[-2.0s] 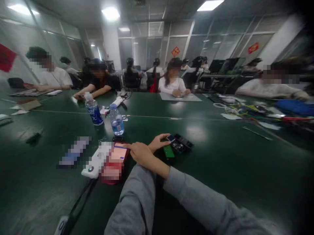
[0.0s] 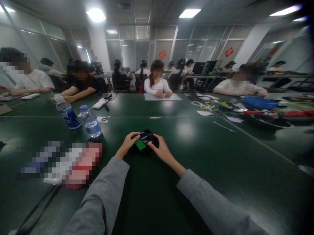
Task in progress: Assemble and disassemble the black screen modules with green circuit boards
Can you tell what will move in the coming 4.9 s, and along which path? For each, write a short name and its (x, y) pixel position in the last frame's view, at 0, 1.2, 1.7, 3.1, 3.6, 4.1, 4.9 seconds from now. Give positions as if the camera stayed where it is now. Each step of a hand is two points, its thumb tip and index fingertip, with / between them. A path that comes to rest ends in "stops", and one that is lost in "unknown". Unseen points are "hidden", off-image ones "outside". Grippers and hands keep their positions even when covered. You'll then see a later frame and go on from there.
black plastic module housing: (153, 137) (153, 136) (154, 135) (152, 136) (160, 134) stops
right hand: (150, 144)/(154, 135) (155, 141)/(155, 133) (157, 141)/(158, 133) (156, 140)/(154, 135) (150, 146)/(148, 143) (152, 144)/(151, 140) (154, 142)/(153, 138)

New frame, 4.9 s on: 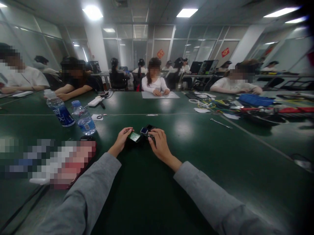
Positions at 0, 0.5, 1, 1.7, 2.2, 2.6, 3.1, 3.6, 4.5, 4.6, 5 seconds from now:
green circuit board with small screen: (134, 137) (131, 133) (141, 135) (136, 137) (136, 137) (139, 136) stops
black plastic module housing: (134, 142) (137, 134) (145, 137) stops
left hand: (132, 130)/(132, 129) (128, 130)/(130, 129) (134, 131)/(140, 132) (132, 130)/(138, 133) (136, 132)/(140, 134) (137, 134)/(138, 133) (137, 137)/(140, 135) (135, 135)/(138, 134) (134, 135)/(136, 133) (134, 135)/(137, 133) (137, 137)/(139, 135)
right hand: (150, 138)/(148, 133) (139, 148)/(144, 130) (145, 142)/(149, 127) (142, 144)/(146, 129) (143, 143)/(147, 130) (145, 141)/(149, 127) stops

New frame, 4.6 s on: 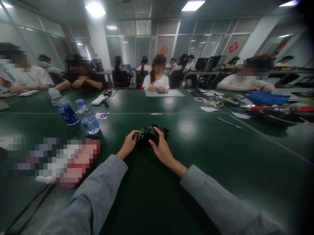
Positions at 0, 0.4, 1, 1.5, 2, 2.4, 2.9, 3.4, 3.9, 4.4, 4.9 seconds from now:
left hand: (138, 134)/(141, 133) (141, 137)/(144, 134) (141, 132)/(144, 132) (143, 134)/(144, 138) (143, 134)/(145, 137) (143, 134)/(145, 137) (142, 132)/(144, 135) stops

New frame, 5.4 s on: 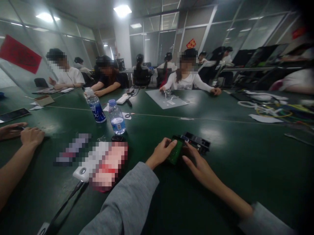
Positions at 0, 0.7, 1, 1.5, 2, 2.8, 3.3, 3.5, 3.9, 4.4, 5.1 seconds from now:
green circuit board with small screen: (175, 151) (170, 145) (170, 145) (171, 143) (171, 143) (171, 142) (170, 142) (170, 142) (170, 142) (167, 141) (167, 142)
black plastic module housing: (181, 149) (171, 134) (172, 135) (172, 134) (172, 134) (172, 134) (171, 134) (171, 134) (171, 133) (168, 132) (167, 132)
left hand: (175, 141)/(174, 143) (170, 137)/(168, 136) (170, 137)/(169, 137) (171, 137)/(168, 136) (174, 140)/(168, 136) (176, 141)/(169, 136) (175, 141)/(168, 135) (175, 141)/(168, 136) (175, 141)/(168, 136) (172, 139)/(164, 132) (171, 138)/(163, 131)
right hand: (184, 157)/(185, 141) (179, 167)/(178, 147) (179, 168)/(179, 146) (179, 169)/(173, 152) stops

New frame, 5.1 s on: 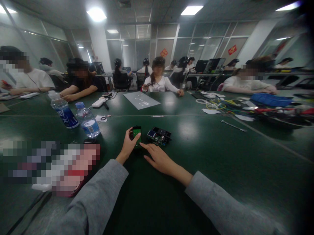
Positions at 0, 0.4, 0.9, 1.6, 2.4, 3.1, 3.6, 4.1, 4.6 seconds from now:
green circuit board with small screen: (137, 137) (137, 137) (137, 136) (137, 136) (139, 139) (140, 147) (144, 140) (144, 143) (150, 140)
black plastic module housing: (137, 129) (137, 129) (137, 128) (137, 128) (139, 133) (138, 150) (143, 145) (144, 147) (147, 142)
left hand: (139, 133)/(134, 128) (138, 134)/(133, 127) (137, 134)/(133, 127) (138, 134)/(133, 127) (136, 135)/(135, 131) (133, 134)/(133, 132) (135, 136)/(138, 131) (135, 138)/(138, 134) (152, 145)/(152, 135)
right hand: (145, 157)/(141, 144) (146, 157)/(140, 144) (146, 157)/(140, 144) (146, 157)/(140, 144) (146, 157)/(142, 143) (143, 158)/(145, 147) (149, 148)/(151, 139) (148, 151)/(151, 140) (153, 146)/(156, 134)

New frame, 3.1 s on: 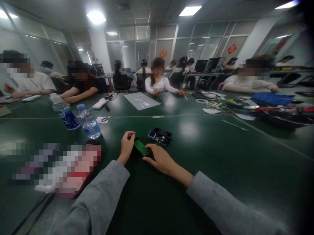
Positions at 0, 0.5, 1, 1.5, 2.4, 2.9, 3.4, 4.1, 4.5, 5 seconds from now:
green circuit board with small screen: (141, 148) (145, 141) (145, 143) (151, 140) (130, 137) (133, 137) (139, 140) (142, 142) (140, 143) (136, 143)
black plastic module housing: (139, 151) (144, 145) (145, 148) (148, 142) (131, 135) (137, 137) (146, 143) (155, 139) (155, 139) (151, 140)
left hand: (133, 135)/(134, 133) (136, 137)/(138, 131) (136, 138)/(139, 134) (152, 146)/(152, 135) (125, 128)/(136, 132) (129, 128)/(137, 131) (141, 133)/(142, 135) (135, 131)/(142, 135) (133, 129)/(141, 133) (130, 128)/(133, 131)
right hand: (144, 158)/(146, 147) (150, 149)/(152, 140) (149, 152)/(152, 140) (154, 147)/(156, 135) (153, 147)/(154, 135) (150, 148)/(151, 138) (148, 151)/(153, 134) (154, 145)/(161, 131) (154, 144)/(161, 131) (153, 147)/(156, 132)

